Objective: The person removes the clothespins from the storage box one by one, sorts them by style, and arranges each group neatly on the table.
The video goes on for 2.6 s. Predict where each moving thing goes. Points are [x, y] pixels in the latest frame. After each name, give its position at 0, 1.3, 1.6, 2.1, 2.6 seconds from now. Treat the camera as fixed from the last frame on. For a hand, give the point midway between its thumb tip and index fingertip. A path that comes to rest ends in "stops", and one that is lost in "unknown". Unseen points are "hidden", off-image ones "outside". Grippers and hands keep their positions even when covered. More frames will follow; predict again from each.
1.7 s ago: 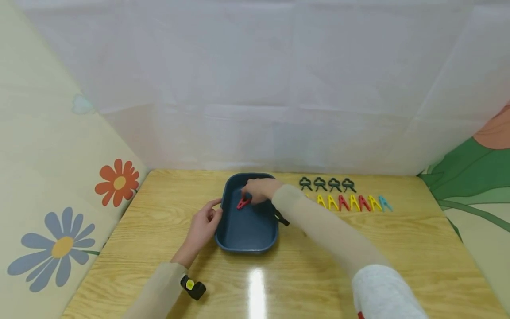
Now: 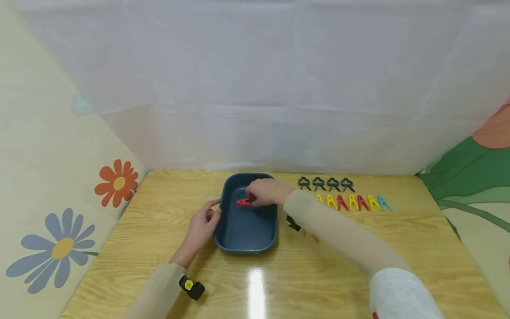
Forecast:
red plastic clothespin: [244, 203] [318, 185] [339, 186] [375, 193] [393, 200]
right hand: [236, 202] [305, 187] [326, 189] [358, 197] [376, 203]

